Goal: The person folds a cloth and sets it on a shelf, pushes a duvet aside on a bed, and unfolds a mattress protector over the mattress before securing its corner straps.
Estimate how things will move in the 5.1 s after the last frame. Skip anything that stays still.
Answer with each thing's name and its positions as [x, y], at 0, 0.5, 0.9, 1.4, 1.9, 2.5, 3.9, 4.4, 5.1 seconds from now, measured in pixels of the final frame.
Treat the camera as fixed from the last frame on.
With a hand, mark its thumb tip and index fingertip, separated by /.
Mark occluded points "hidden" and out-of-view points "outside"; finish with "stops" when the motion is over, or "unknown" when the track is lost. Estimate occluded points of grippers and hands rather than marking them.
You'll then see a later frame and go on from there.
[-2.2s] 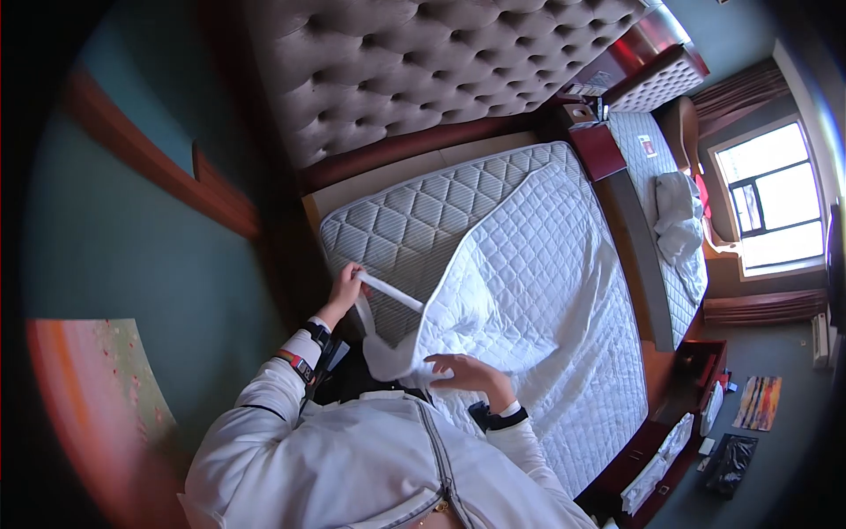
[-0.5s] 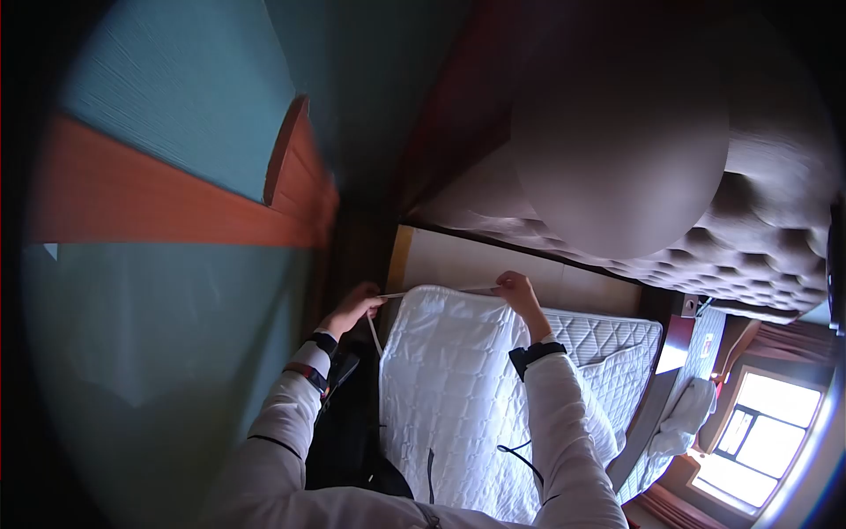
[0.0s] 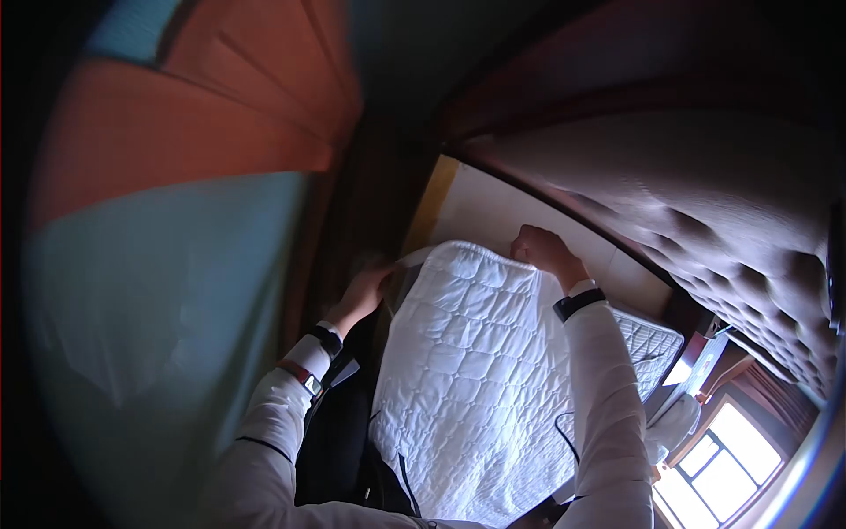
white quilted mattress protector: [492, 430] [488, 406] [484, 397] [488, 395] [485, 397] [522, 417] [513, 446] [485, 451] [464, 467]
left hand: [389, 277]/[399, 269] [400, 284]/[402, 264] [397, 284]/[402, 262] [397, 285]/[401, 272] [391, 300]/[392, 298] [417, 319]/[406, 315] [446, 412]/[465, 399] [429, 445]/[448, 436] [434, 451]/[450, 440]
right hand: [522, 252]/[518, 256] [484, 238]/[478, 237] [465, 240]/[468, 241] [477, 227]/[477, 226] [478, 241]/[478, 236] [506, 382]/[523, 366] [463, 433]/[484, 423] [431, 499]/[444, 499] [423, 484]/[441, 484]

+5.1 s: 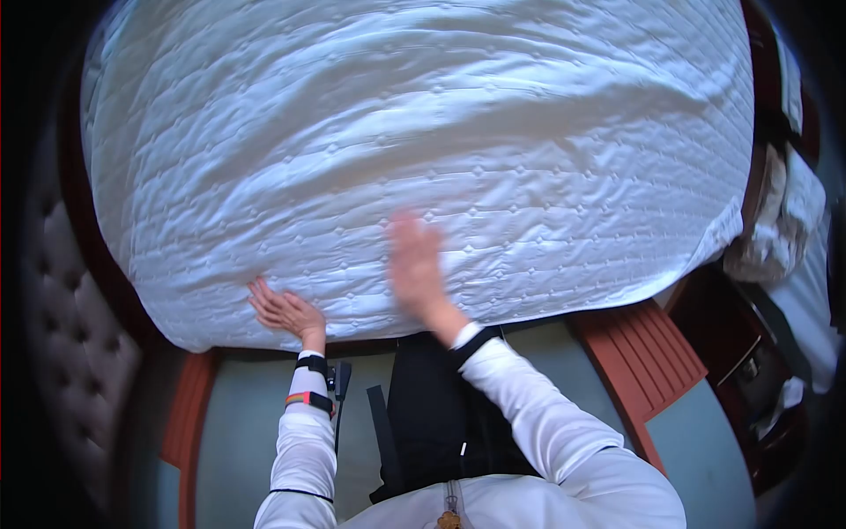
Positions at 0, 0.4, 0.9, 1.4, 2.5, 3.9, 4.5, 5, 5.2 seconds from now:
white quilted mattress protector: [410, 112] [443, 96] [610, 116] [678, 136] [707, 156] [739, 133] [731, 116] [725, 105] [722, 102]
left hand: [286, 289]/[258, 278] [284, 291]/[258, 279] [503, 187]/[511, 137] [564, 97]/[550, 87] [666, 211]/[680, 191] [708, 189]/[718, 175] [702, 187]/[711, 172] stops
right hand: [396, 261]/[392, 223] [506, 267]/[499, 239] [675, 274]/[692, 281] [692, 259]/[696, 267] [709, 229]/[721, 233] [716, 231]/[720, 229] [738, 213]/[738, 212] [743, 176]/[743, 178] [742, 175]/[739, 175]

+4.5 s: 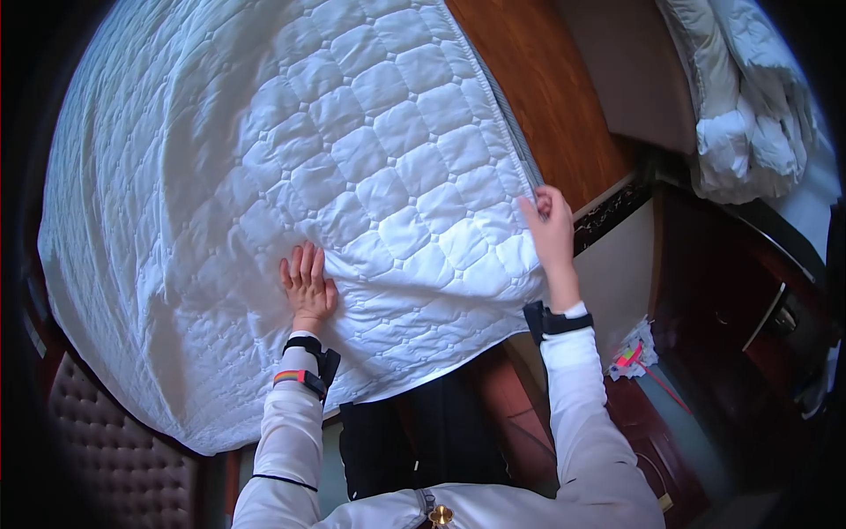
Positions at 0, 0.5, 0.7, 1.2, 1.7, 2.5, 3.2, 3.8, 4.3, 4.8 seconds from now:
white quilted mattress protector: [218, 179] [193, 198] [194, 196] [191, 192] [244, 240] [325, 255] [423, 261] [472, 333] [453, 295] [407, 244]
left hand: [326, 280]/[320, 248] [326, 280]/[320, 249] [327, 281]/[320, 249] [326, 281]/[319, 249] [394, 281]/[353, 271] [520, 279]/[494, 276] [519, 322]/[501, 320] [505, 355]/[498, 356] [501, 338]/[486, 335] [529, 272]/[522, 265]
right hand: [530, 203]/[538, 194] [496, 110]/[508, 112] [496, 108]/[503, 109] [493, 109]/[498, 110] [491, 109]/[496, 113] [492, 106]/[492, 109] [554, 216]/[552, 216] [551, 241]/[529, 235] [565, 224]/[555, 205] [546, 208]/[546, 213]

